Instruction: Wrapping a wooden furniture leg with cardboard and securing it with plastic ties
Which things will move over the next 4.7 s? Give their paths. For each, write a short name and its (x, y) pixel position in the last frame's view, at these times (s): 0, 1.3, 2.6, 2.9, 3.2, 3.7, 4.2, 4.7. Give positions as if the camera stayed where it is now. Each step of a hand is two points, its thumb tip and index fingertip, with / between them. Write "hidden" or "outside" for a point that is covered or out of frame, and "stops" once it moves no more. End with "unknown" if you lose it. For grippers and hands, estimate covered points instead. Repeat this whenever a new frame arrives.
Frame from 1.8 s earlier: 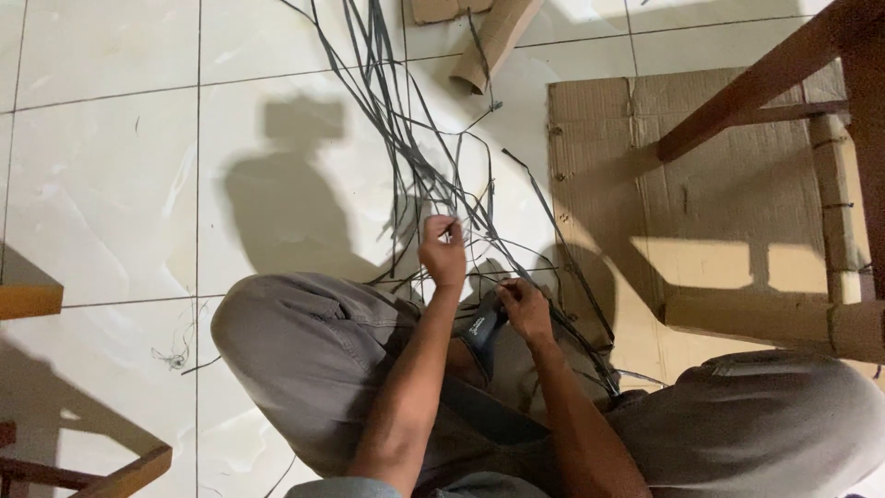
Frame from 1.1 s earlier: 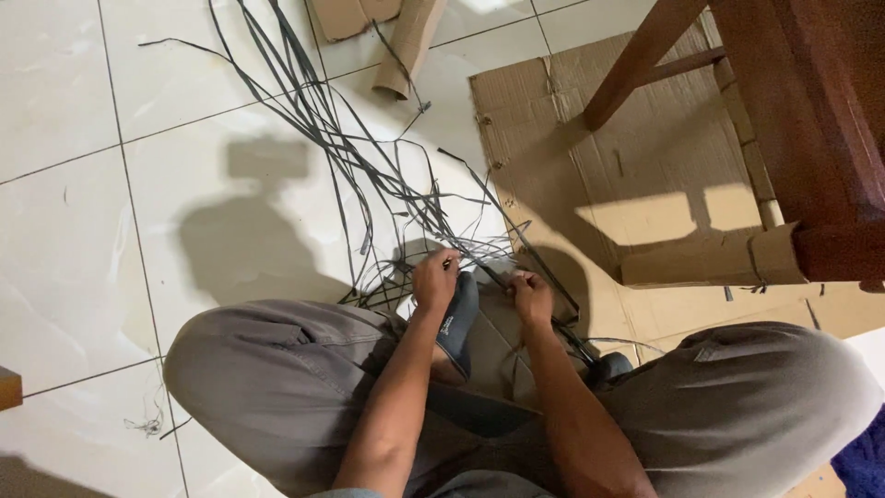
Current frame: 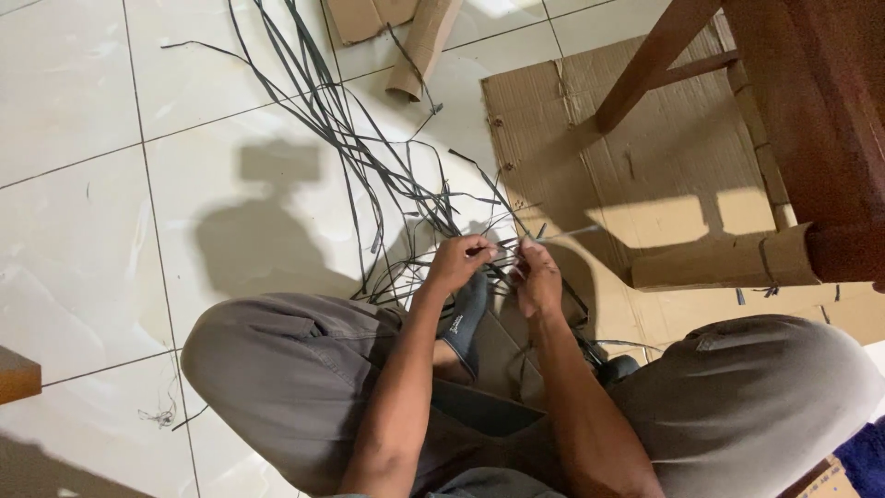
short black plastic tie: (503, 249) (629, 250) (675, 310) (678, 312) (679, 316) (664, 298) (686, 244) (685, 246)
left hand: (492, 254)/(492, 250) (638, 245)/(631, 240) (681, 298)/(674, 298) (688, 308)/(678, 306) (682, 312)/(675, 309) (646, 251)/(644, 252) (690, 204)/(680, 225) (644, 232)/(646, 222)
right hand: (526, 242)/(523, 245) (614, 281)/(612, 282) (672, 338)/(664, 336) (672, 332)/(668, 326) (679, 329)/(670, 328) (668, 339)/(660, 346) (715, 254)/(708, 262) (715, 276)/(704, 279)

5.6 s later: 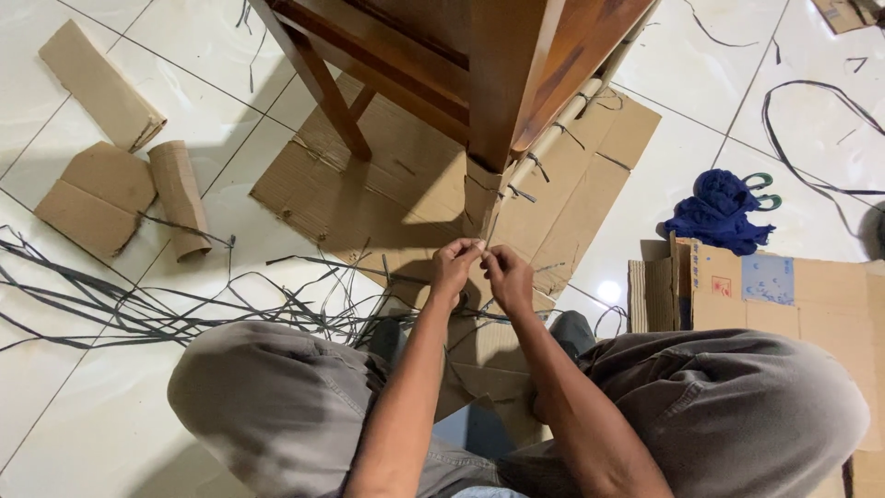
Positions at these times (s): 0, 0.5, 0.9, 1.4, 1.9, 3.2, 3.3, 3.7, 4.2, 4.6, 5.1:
short black plastic tie: (483, 243) (480, 245) (475, 249) (482, 240) (481, 236) (476, 230) (477, 230) (480, 235) (483, 225) stops
left hand: (483, 243)/(483, 244) (482, 252)/(481, 249) (477, 258)/(480, 255) (479, 256)/(481, 246) (476, 249)/(479, 246) (460, 225)/(479, 232) (471, 236)/(481, 232) (478, 247)/(476, 245) (459, 230)/(456, 232) (454, 221)/(457, 222) (434, 198)/(446, 216)
right hand: (486, 254)/(484, 259) (484, 266)/(481, 262) (477, 246)/(478, 238) (488, 241)/(488, 243) (490, 246)/(484, 237) (478, 237)/(483, 243) (481, 239)/(483, 242) (488, 236)/(487, 237) (510, 214)/(517, 211) (499, 229)/(501, 238) (525, 204)/(520, 216)

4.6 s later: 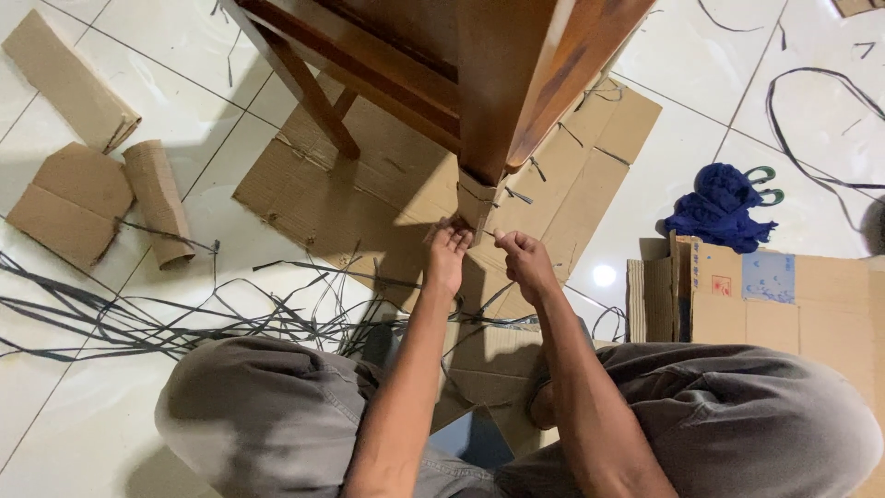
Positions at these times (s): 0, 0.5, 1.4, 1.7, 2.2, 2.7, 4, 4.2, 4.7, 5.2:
left hand: (451, 225)/(454, 225) (430, 200)/(442, 220) (442, 206)/(449, 221) (454, 216)/(457, 228) (457, 236)/(458, 245) (485, 256)/(483, 256) (470, 247)/(472, 246) (466, 233)/(465, 236) (478, 233)/(477, 235) (476, 231)/(480, 237)
right hand: (498, 234)/(500, 243) (525, 207)/(520, 220) (513, 204)/(516, 218) (495, 229)/(498, 224) (484, 235)/(489, 235) (487, 243)/(486, 237) (483, 249)/(481, 245) (484, 243)/(482, 241) stops

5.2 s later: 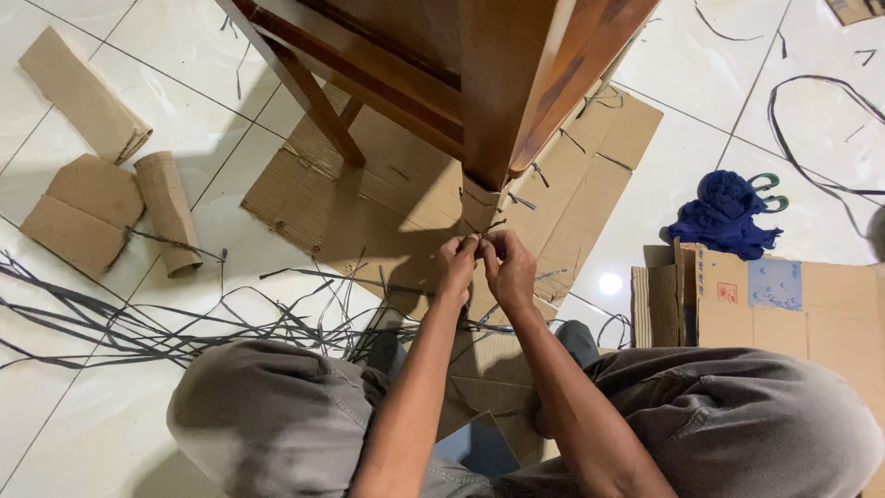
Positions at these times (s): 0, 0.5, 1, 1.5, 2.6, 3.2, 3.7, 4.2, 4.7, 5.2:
short black plastic tie: (382, 281) (382, 281) (382, 281) (382, 281) (382, 281) (382, 281) (382, 281) (382, 281) (389, 282) (432, 270)
left hand: (475, 237)/(479, 243) (473, 241)/(479, 245) (466, 238)/(469, 239) (478, 246)/(477, 239) (463, 230)/(448, 229) (455, 236)/(450, 230) (454, 273)/(449, 270) (401, 318)/(395, 308) (396, 279)/(396, 271) (426, 258)/(419, 258)
right hand: (484, 244)/(487, 243) (483, 249)/(481, 243) (481, 249)/(479, 243) (482, 251)/(480, 248) (497, 243)/(502, 251) (495, 262)/(501, 270) (486, 268)/(488, 278) (461, 295)/(464, 302) (456, 291)/(456, 297) (438, 266)/(431, 267)

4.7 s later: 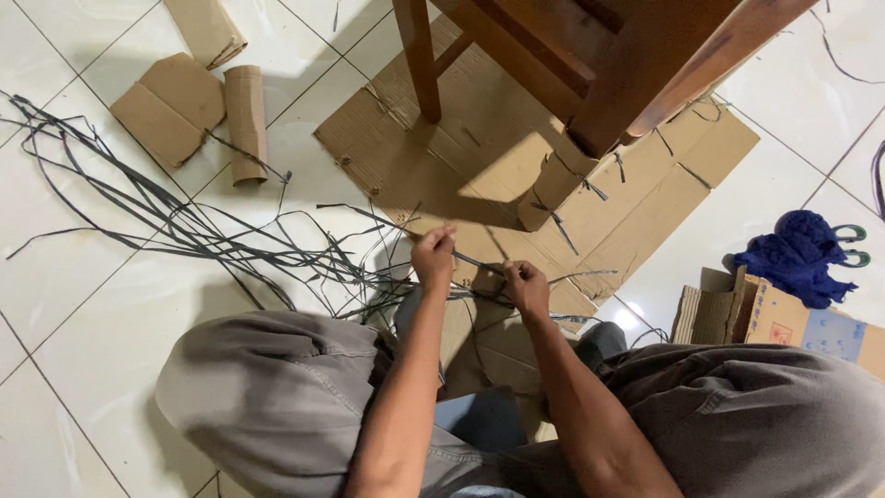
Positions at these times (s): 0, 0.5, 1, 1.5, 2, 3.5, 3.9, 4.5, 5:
short black plastic tie: (445, 241) (493, 238) (522, 248) (597, 244) (529, 230) (529, 256) (535, 249) (543, 255) (540, 256)
left hand: (454, 239)/(456, 232) (490, 225)/(483, 223) (511, 232)/(504, 229) (510, 210)/(490, 206) (512, 207)/(511, 210) (528, 253)/(526, 252) (532, 247)/(538, 246) (540, 241)/(535, 246) (541, 236)/(535, 244)
right hand: (507, 266)/(505, 272) (502, 234)/(494, 234) (538, 267)/(545, 278) (592, 270)/(590, 274) (548, 225)/(547, 225) (551, 262)/(546, 260) (545, 262)/(545, 265) (567, 259)/(561, 262) (574, 261)/(573, 262)

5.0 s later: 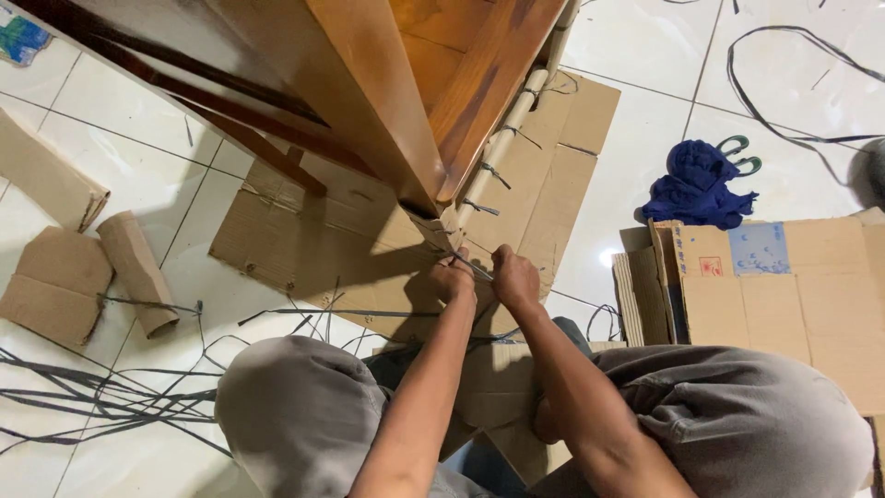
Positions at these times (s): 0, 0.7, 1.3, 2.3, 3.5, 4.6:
short black plastic tie: (470, 266) (466, 275) (457, 278) (452, 277) (449, 275) (455, 271)
left hand: (465, 246)/(463, 255) (464, 250)/(458, 259) (459, 276)/(462, 278) (452, 289)/(455, 281) (447, 290)/(450, 285) (452, 266)/(452, 269)
right hand: (496, 262)/(496, 263) (474, 292)/(475, 290) (457, 301)/(457, 279) (453, 273)/(454, 275) (455, 286)/(448, 276) (459, 277)/(459, 276)

